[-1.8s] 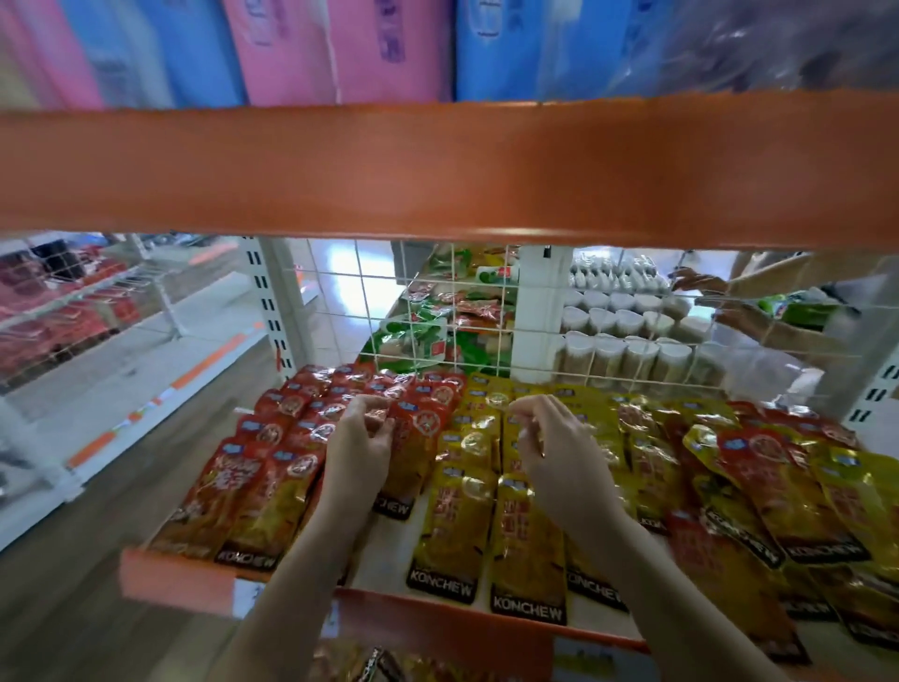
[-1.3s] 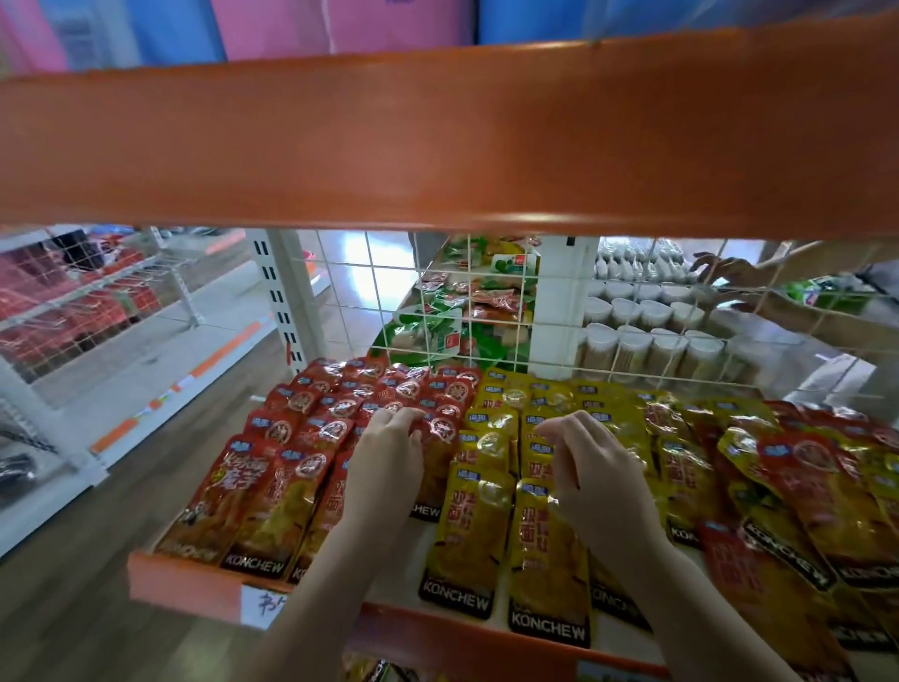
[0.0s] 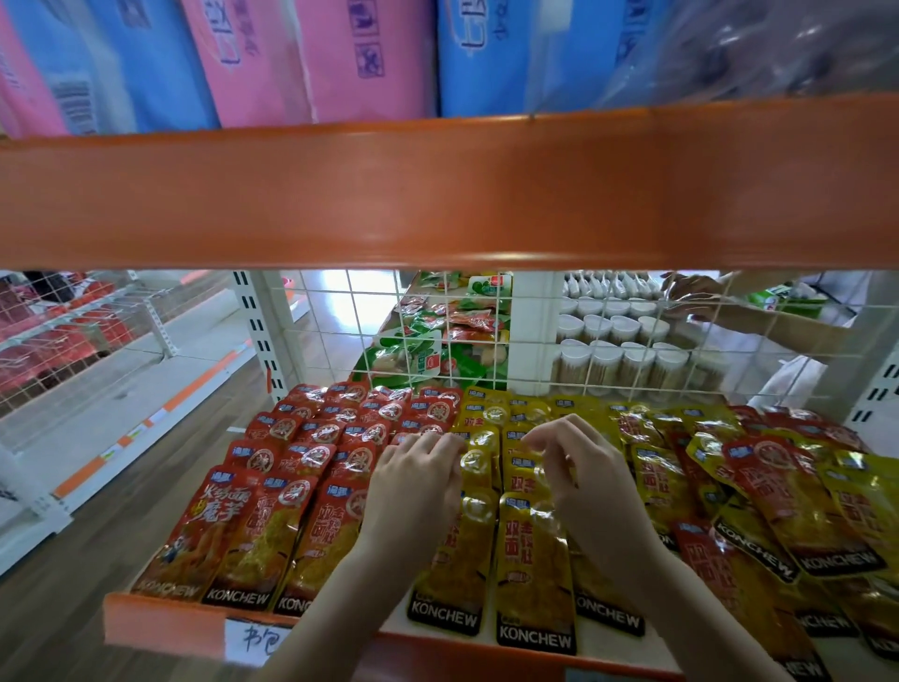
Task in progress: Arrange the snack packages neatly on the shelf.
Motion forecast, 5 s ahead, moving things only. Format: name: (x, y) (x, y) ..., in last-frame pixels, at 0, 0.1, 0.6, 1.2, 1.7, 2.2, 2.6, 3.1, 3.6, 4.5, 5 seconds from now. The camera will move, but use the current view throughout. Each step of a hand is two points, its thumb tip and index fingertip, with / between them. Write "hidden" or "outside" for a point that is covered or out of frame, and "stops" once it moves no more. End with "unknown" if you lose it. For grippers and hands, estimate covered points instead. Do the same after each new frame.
red KONCHEW snack packet: (791, 503) (791, 503) (770, 462) (776, 482) (669, 443) (476, 456) (397, 503) (403, 534) (411, 538) hidden hidden
left hand: (461, 449)/(469, 436) (497, 453)/(507, 441) (680, 479)/(686, 467) (699, 489)/(708, 462) (659, 422)/(637, 402) (458, 401)/(461, 397) (384, 443)/(375, 433) (391, 469)/(386, 444) (400, 458)/(396, 426) (474, 444)/(467, 430) (470, 442)/(467, 429)
right hand: (543, 444)/(521, 445) (563, 450)/(541, 449) (762, 488)/(749, 467) (754, 500)/(818, 474) (638, 487)/(698, 424) (542, 411)/(528, 403) (523, 457)/(510, 455) (524, 467)/(510, 461) (522, 460)/(508, 456) (487, 430)/(503, 422) (499, 420)/(514, 421)

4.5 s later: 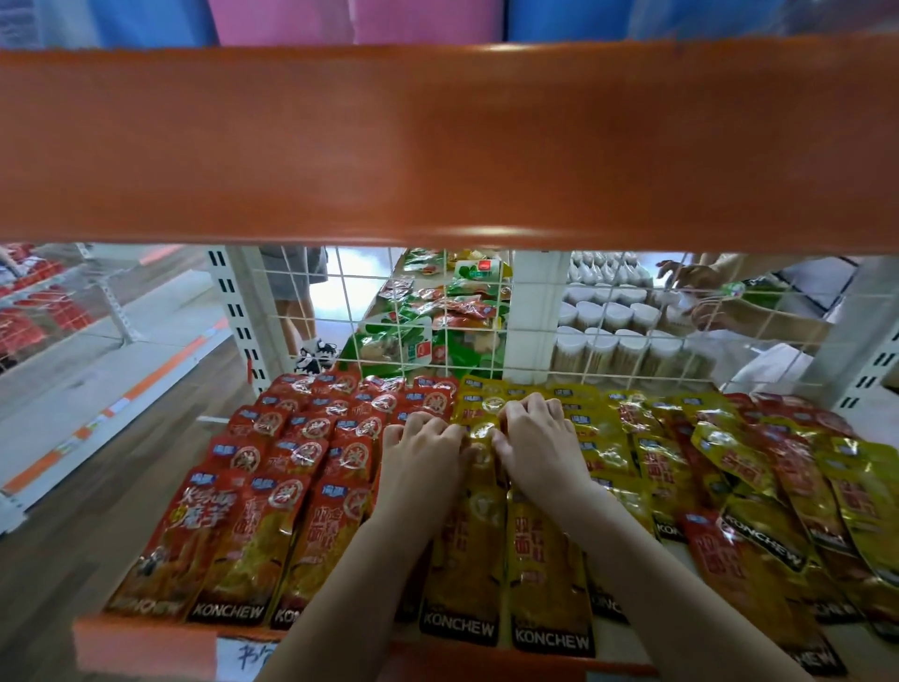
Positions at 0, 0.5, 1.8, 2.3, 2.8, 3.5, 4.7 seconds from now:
left hand: (477, 438)/(468, 422) (474, 436)/(468, 421) (486, 417)/(490, 411) (459, 398)/(467, 388) (435, 426)/(450, 413) (454, 407)/(459, 397) (489, 495)/(471, 436)
right hand: (489, 422)/(504, 414) (500, 411)/(515, 412) (522, 442)/(513, 430) (524, 445)/(514, 435) (498, 451)/(498, 428) (505, 420)/(507, 411) (494, 487)/(489, 467)

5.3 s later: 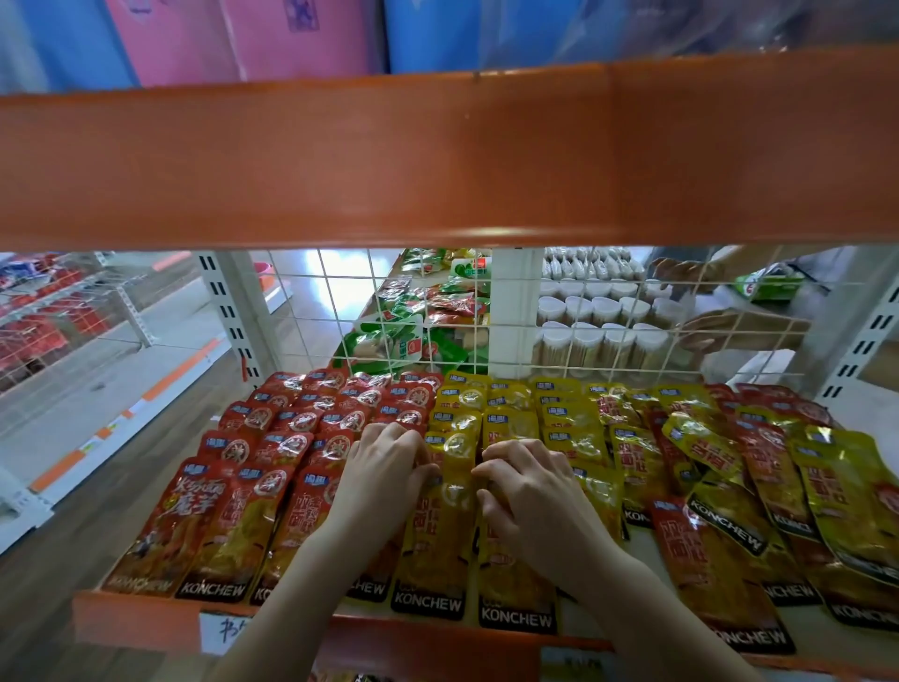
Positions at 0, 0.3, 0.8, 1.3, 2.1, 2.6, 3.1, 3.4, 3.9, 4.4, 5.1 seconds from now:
left hand: (441, 455)/(429, 447) (436, 442)/(427, 439) (498, 418)/(499, 415) (510, 429)/(517, 410) (493, 424)/(505, 418) (488, 418)/(509, 421) (505, 410)/(517, 404) (563, 432)/(568, 425) (562, 438)/(571, 424) (551, 441)/(565, 429) (550, 436)/(561, 418)
right hand: (478, 492)/(476, 478) (521, 452)/(509, 440) (544, 470)/(536, 456) (538, 472)/(527, 459) (515, 476)/(523, 461) (528, 475)/(523, 478) (607, 446)/(593, 437) (562, 522)/(576, 447) (566, 511)/(586, 442) (561, 512)/(579, 450) (570, 475)/(576, 448)

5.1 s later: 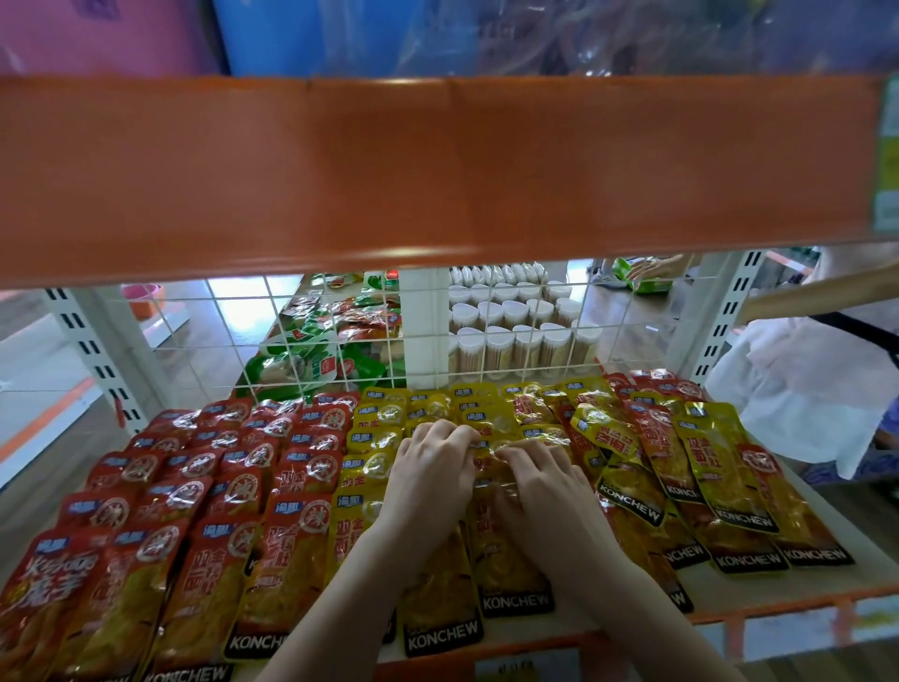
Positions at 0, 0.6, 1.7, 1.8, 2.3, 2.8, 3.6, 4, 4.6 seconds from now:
left hand: (470, 443)/(479, 424) (465, 422)/(471, 407) (475, 424)/(478, 411) (474, 424)/(477, 411) (477, 425)/(476, 409) (502, 479)/(489, 433) (521, 455)/(504, 426) (532, 436)/(513, 403) (534, 439)/(516, 409)
right hand: (491, 479)/(496, 451) (494, 420)/(487, 410) (502, 415)/(485, 402) (505, 419)/(485, 402) (516, 411)/(495, 406) (507, 453)/(506, 427) (542, 426)/(528, 417) (534, 399)/(529, 385) (520, 423)/(518, 401)

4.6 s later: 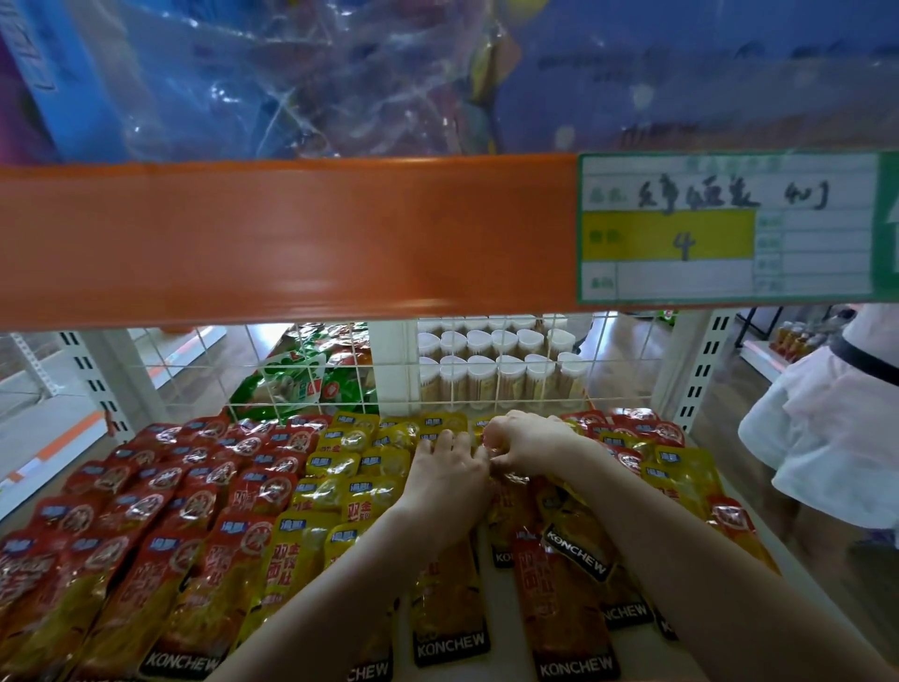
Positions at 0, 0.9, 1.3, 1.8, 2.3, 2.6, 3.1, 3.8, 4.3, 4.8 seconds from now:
yellow KONCHEW snack packet: (507, 512) (507, 504) (508, 499) (507, 443) (504, 456) (511, 464) (508, 471) (503, 464) stops
red KONCHEW snack packet: (559, 605) (559, 605) (559, 605) (559, 605) (559, 605) (559, 605) (559, 605) (555, 607) (549, 600) (531, 579)
left hand: (489, 475)/(476, 442) (500, 468)/(479, 447) (490, 444)/(493, 444) (466, 390)/(475, 389) (482, 441)/(488, 439) (509, 471)/(498, 452) (506, 478)/(493, 456) (520, 522)/(527, 514) (526, 515)/(539, 491) (514, 503)/(516, 479)
right hand: (482, 457)/(487, 434) (505, 475)/(513, 453) (512, 461)/(520, 447) (508, 414)/(514, 404) (518, 423)/(523, 401) (498, 438)/(510, 418) (508, 418)/(508, 417) (529, 512)/(522, 510) (535, 519)/(527, 514) (536, 497)/(531, 506)

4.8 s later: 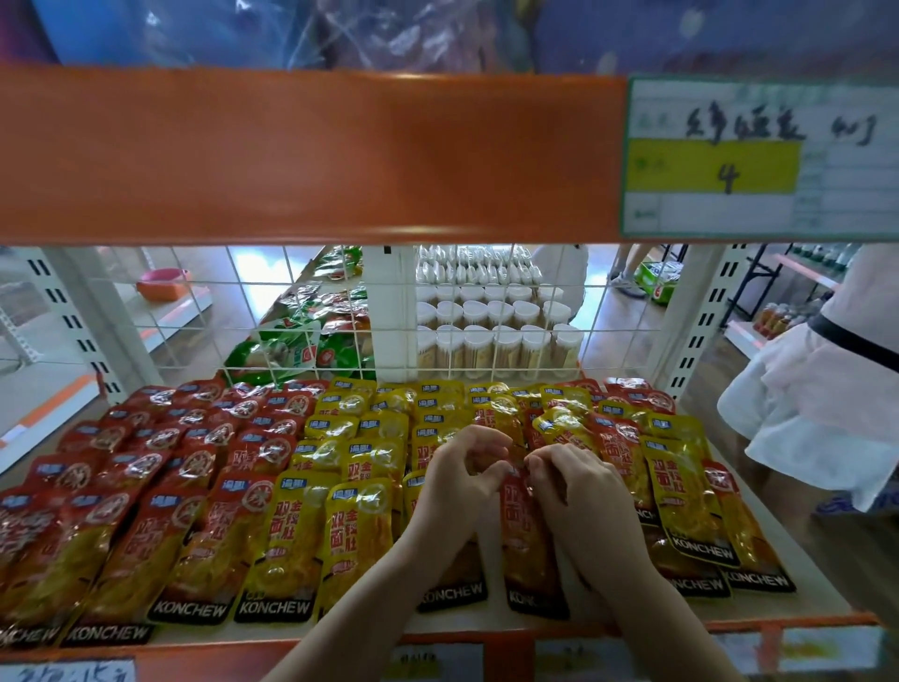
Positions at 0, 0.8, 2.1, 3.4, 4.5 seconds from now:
red KONCHEW snack packet: (527, 534) (444, 485) (293, 449) stops
red KONCHEW snack packet: (625, 461) (625, 461) (625, 461) hidden (599, 441)
left hand: (511, 464)/(515, 441) (415, 420)/(419, 409) (416, 444)/(430, 424) (517, 413)/(521, 400) (592, 431)/(576, 411)
right hand: (534, 457)/(527, 467) (459, 425)/(451, 402) (434, 474)/(448, 447) (564, 438)/(560, 428) (588, 448)/(586, 421)

